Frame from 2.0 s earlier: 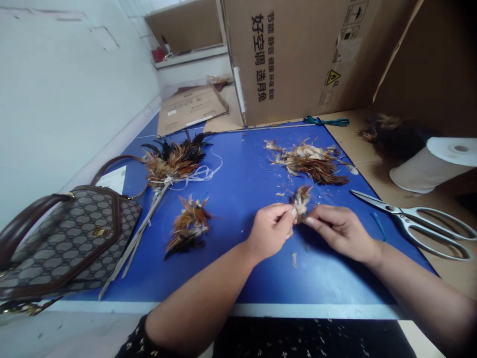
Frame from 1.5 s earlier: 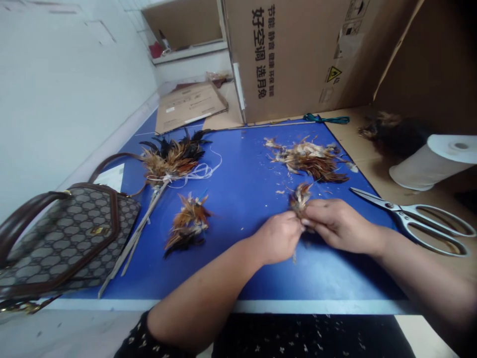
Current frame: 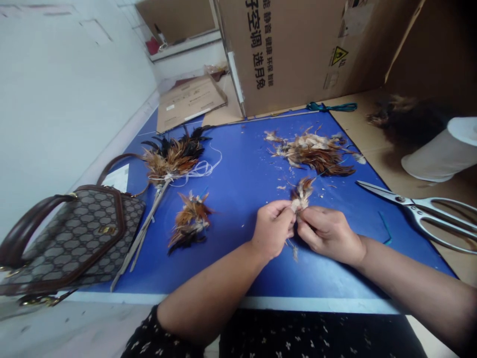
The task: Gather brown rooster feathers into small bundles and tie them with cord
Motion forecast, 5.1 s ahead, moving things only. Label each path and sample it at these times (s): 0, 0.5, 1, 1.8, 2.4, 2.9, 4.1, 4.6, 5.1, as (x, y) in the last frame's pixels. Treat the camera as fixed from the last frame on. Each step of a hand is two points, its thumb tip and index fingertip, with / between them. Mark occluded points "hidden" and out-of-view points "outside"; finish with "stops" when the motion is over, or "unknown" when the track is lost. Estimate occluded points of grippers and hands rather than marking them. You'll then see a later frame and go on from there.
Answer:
small brown feather bundle: (297, 212) (305, 217) (301, 212) (301, 212) (302, 208) (297, 208) (296, 206) (301, 215) (301, 212)
length of teal cord: (386, 229) (386, 229) (386, 229) (386, 229) (303, 218) (296, 216) (296, 211) (304, 212) (306, 210)
left hand: (300, 206)/(299, 212) (301, 224)/(304, 232) (306, 209)/(303, 213) (301, 211)/(304, 216) (297, 199)/(298, 202) (296, 200)/(293, 199) (295, 202)/(289, 206) (310, 218)/(303, 221) (303, 208)/(295, 213)
right hand: (300, 222)/(309, 238) (312, 224)/(314, 231) (307, 220)/(305, 228) (302, 223)/(317, 239) (309, 219)/(307, 211) (301, 223)/(302, 229) (301, 214)/(304, 222) (305, 210)/(305, 217) (312, 213)/(306, 211)

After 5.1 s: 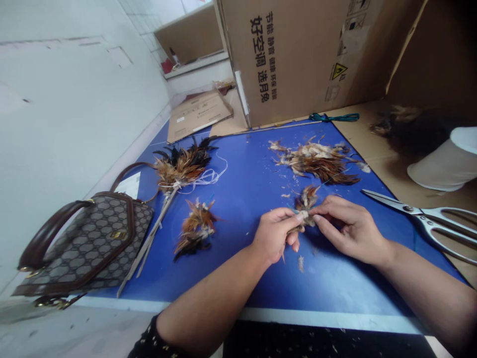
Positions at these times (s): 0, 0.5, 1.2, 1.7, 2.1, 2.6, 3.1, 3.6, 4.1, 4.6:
small brown feather bundle: (305, 220) (301, 219) (305, 230) (304, 246) (305, 257) (307, 250) (312, 248) (310, 246) (306, 248) (314, 231)
length of teal cord: (309, 217) (306, 215) (309, 219) (314, 228) (318, 224) (323, 218) (327, 207) (324, 203) (328, 208) (288, 227)
left hand: (307, 216)/(299, 221) (304, 213)/(294, 216) (312, 224)/(307, 225) (311, 233)/(306, 239) (315, 245)/(309, 255) (319, 238)/(311, 243) (318, 236)/(316, 244) (317, 236)/(315, 237) (318, 236)/(312, 235) (312, 229)/(315, 227)
right hand: (316, 221)/(310, 219) (311, 218)/(306, 210) (306, 220)/(311, 226) (320, 220)/(317, 221) (308, 230)/(302, 230) (323, 227)/(316, 227) (321, 236)/(317, 238) (326, 245)/(317, 244) (322, 236)/(317, 234) (320, 231)/(318, 227)

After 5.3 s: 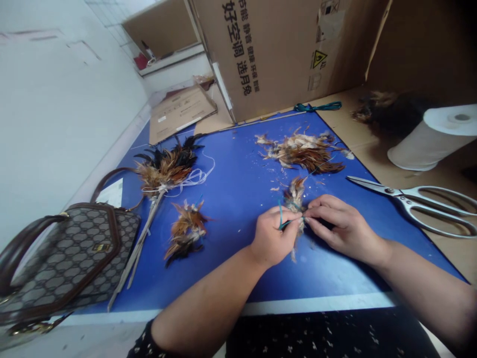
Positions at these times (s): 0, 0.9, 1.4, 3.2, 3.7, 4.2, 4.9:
small brown feather bundle: (300, 225) (306, 236) (297, 242) (291, 212) (286, 211) (283, 212) (288, 218)
large silver scissors: (395, 192) (395, 192) (395, 192) hidden (330, 268) (323, 267) (318, 259)
length of teal cord: (282, 218) (299, 199) (305, 206) (304, 202) (309, 199) (308, 199) (289, 191)
left hand: (299, 220)/(304, 219) (305, 221)/(303, 224) (302, 225)/(297, 228) (297, 213)/(298, 208) (298, 212)/(293, 212) (292, 215)/(293, 212) (299, 222)/(297, 195)
right hand: (311, 222)/(304, 219) (306, 226)/(314, 231) (305, 225)/(314, 229) unknown

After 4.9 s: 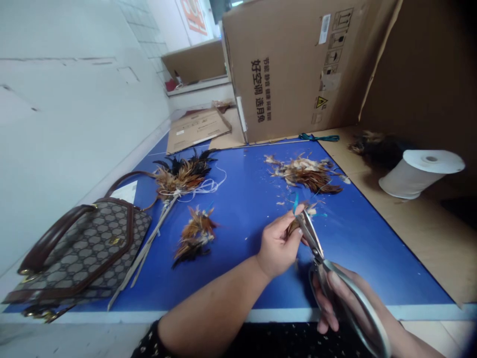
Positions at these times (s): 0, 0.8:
length of teal cord: (296, 204) (311, 235)
left hand: (303, 231)/(302, 207) (306, 231)/(308, 229)

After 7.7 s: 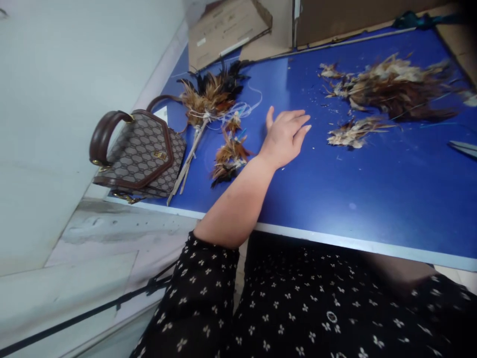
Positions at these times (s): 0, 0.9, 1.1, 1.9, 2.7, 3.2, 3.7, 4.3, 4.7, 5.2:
bunch of cream and brown feathers: (354, 132) (354, 132) (354, 132) (354, 132) (353, 132) (366, 132) (340, 139) (371, 129) (357, 138) (350, 141)
left hand: (309, 126)/(312, 120) (311, 131)/(313, 127) (311, 131)/(313, 127) (310, 128)/(318, 123) (360, 110)/(370, 105) (398, 120)/(383, 125) (333, 103)/(327, 118) (355, 118)/(345, 134) (363, 123)/(358, 137) (361, 123)/(359, 140)

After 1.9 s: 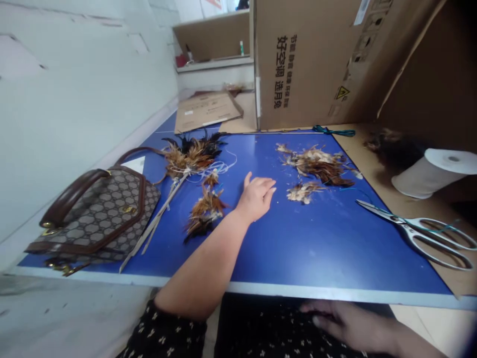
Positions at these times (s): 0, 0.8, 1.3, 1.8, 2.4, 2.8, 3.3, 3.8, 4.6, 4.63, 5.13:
left hand: (273, 190)/(278, 186) (299, 186)/(304, 182) (321, 192)/(315, 192) (284, 176)/(283, 183) (299, 187)/(296, 195) (304, 191)/(303, 198) (303, 190)/(305, 200) (302, 189)/(306, 199) stops

